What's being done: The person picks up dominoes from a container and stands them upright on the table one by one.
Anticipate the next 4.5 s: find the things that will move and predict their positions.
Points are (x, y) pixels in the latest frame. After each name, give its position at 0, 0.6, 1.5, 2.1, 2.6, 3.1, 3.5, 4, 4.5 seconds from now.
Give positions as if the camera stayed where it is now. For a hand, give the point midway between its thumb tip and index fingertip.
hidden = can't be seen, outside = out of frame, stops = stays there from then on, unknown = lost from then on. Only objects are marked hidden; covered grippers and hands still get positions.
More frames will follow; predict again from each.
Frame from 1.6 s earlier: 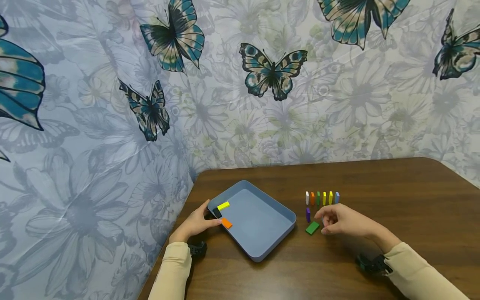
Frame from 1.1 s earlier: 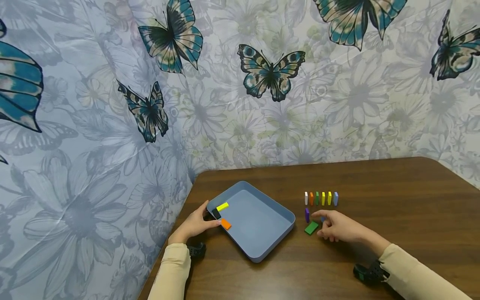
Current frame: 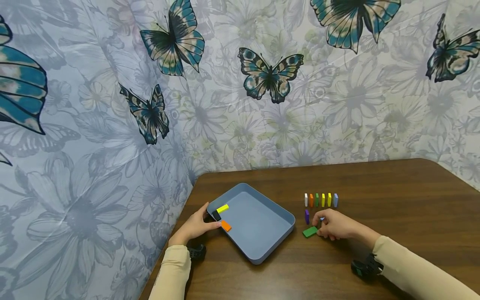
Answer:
green domino: (310, 232) (315, 229) (316, 217) stops
right hand: (316, 233) (322, 230) (316, 215) (317, 213) (329, 220) (330, 224) (332, 223) (332, 215) (323, 214)

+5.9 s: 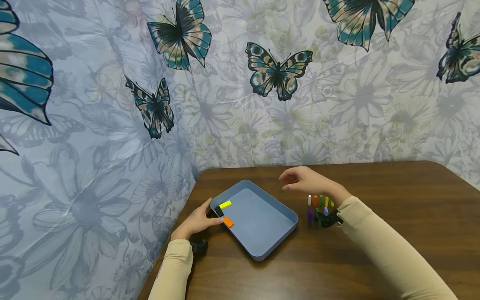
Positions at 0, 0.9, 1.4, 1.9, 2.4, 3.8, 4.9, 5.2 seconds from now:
orange domino: (229, 222) (229, 222) (227, 223) (227, 219) (229, 219) (322, 186) (335, 212) (334, 213)
right hand: (282, 187) (227, 221) (226, 226) (225, 222) (227, 225) (320, 190) (335, 216) (334, 217)

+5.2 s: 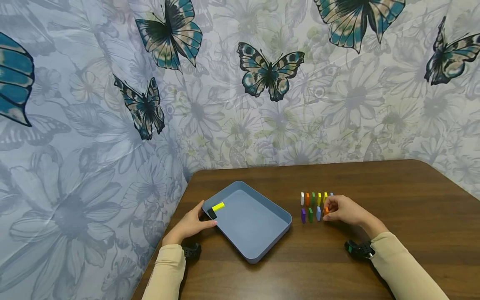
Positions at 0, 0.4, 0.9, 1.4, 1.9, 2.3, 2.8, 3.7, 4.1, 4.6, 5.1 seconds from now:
yellow domino: (218, 207) (218, 207) (218, 207) (218, 207) (218, 207) (217, 208) (218, 209) (225, 202) (233, 194) (264, 187) (317, 190)
right hand: (326, 217) (327, 218) (308, 199) (232, 192) (217, 205) (219, 209) (220, 211) (228, 204) (234, 191) (261, 184) (317, 185)

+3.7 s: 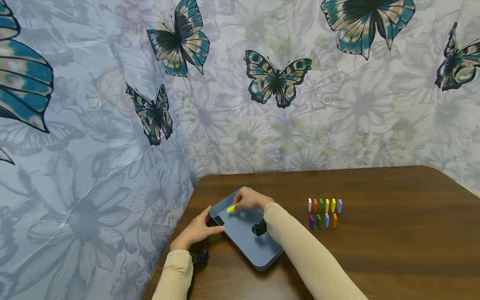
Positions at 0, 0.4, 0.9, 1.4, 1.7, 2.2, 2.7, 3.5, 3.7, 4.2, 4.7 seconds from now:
yellow domino: (231, 208) (239, 200) (269, 194) (324, 198) (342, 208) (341, 222) stops
right hand: (233, 210) (240, 197) (267, 191) (325, 193) (343, 204) (342, 218) (341, 222) (327, 201) (288, 194) (229, 212) (220, 223)

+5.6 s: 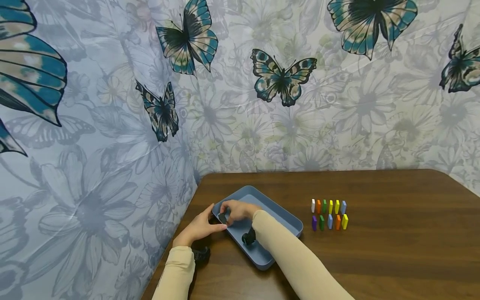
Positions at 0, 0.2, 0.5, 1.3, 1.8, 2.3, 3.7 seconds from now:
black domino: (223, 218) (223, 217) (222, 217) (241, 207) (273, 203) (335, 197) (353, 219)
right hand: (223, 222) (224, 220) (224, 219) (240, 209) (274, 205) (333, 200) (351, 222)

